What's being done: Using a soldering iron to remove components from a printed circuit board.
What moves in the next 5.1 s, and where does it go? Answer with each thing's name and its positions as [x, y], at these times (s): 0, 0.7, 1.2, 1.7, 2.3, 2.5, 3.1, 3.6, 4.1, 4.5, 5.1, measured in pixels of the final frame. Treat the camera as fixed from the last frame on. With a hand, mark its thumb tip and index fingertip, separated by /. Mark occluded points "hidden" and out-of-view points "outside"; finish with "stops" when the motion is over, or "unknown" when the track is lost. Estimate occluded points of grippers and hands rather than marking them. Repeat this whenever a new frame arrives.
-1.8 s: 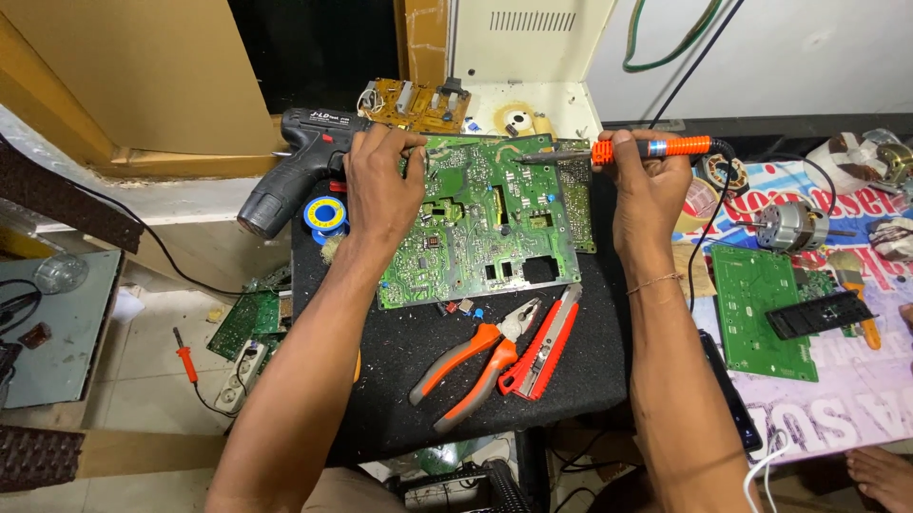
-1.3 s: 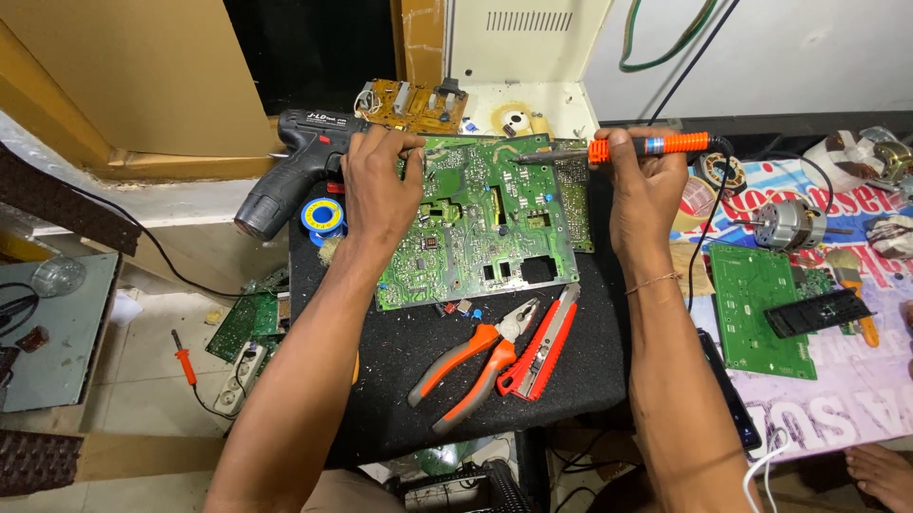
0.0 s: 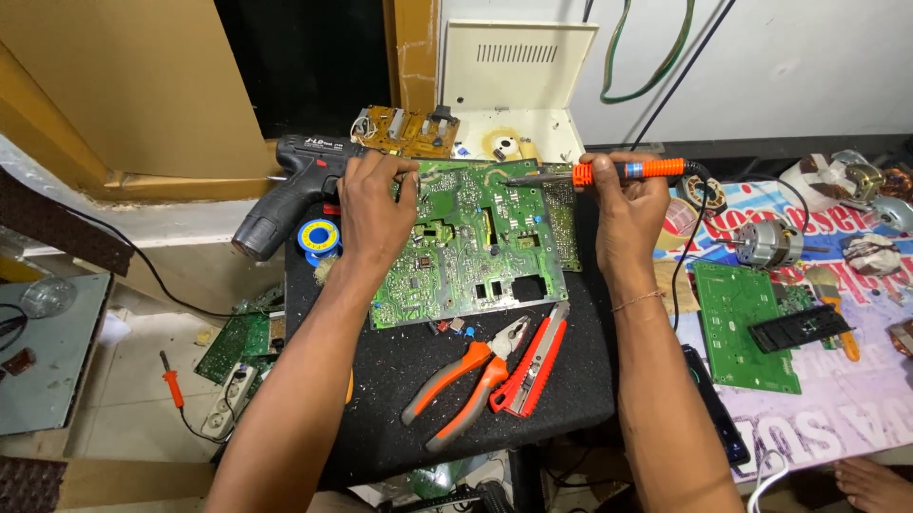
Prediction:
orange-handled soldering iron: [589, 174] [590, 175] [589, 175] [588, 175] [588, 177] [588, 176] [590, 178] [611, 176] [615, 183] [621, 193] [622, 192]
left hand: [409, 179]/[413, 172] [410, 179]/[413, 172] [410, 181]/[412, 172] [408, 180]/[412, 172] [409, 180]/[413, 172] [410, 180]/[414, 172] [407, 180]/[410, 173] [406, 180]/[411, 173] [408, 179]/[412, 172] [426, 179]/[433, 174] [459, 207]/[463, 201]
right hand: [601, 158]/[613, 158] [602, 157]/[615, 158] [600, 158]/[614, 159] [599, 158]/[614, 157] [598, 160]/[612, 156] [596, 161]/[613, 156] [595, 166]/[614, 161] [627, 161]/[639, 158] [632, 162]/[639, 159] [642, 168]/[647, 165] [644, 166]/[652, 160]

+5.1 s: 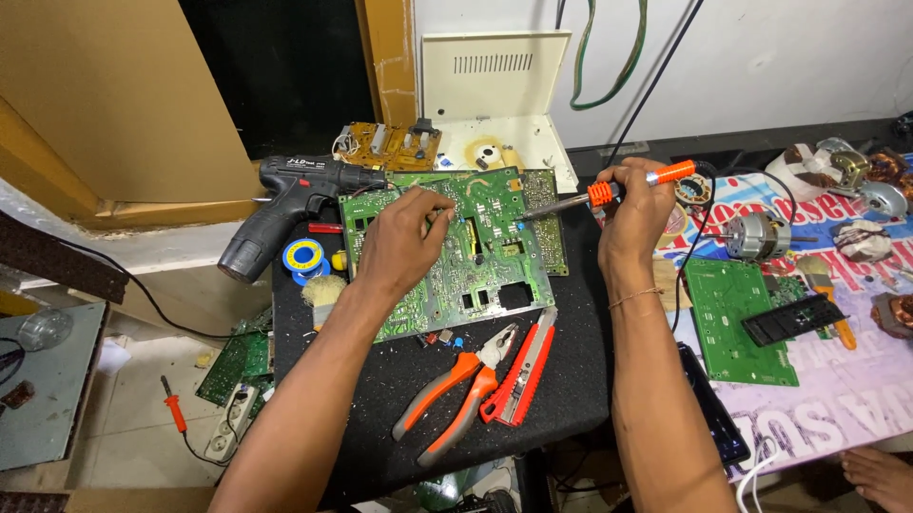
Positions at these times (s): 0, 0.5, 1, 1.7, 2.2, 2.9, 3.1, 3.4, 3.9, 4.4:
orange-handled soldering iron: [605, 192] [608, 192] [605, 191] [612, 190] [619, 191] [629, 195] [630, 193] [618, 193] [609, 196] [605, 196]
left hand: [444, 217]/[448, 211] [441, 213]/[449, 208] [444, 222]/[452, 212] [446, 219]/[453, 215] [468, 218]/[474, 212] [511, 230]/[516, 226] [504, 223]/[514, 226] [504, 220]/[510, 220] [490, 200]/[505, 197] [491, 201]/[505, 199]
right hand: [624, 166]/[632, 160] [629, 171]/[637, 163] [624, 168]/[632, 159] [633, 168]/[644, 163] [642, 168]/[653, 164] [655, 174]/[663, 173] [654, 171]/[662, 169] [639, 166]/[646, 161] [628, 170]/[635, 165] [625, 168]/[630, 165]

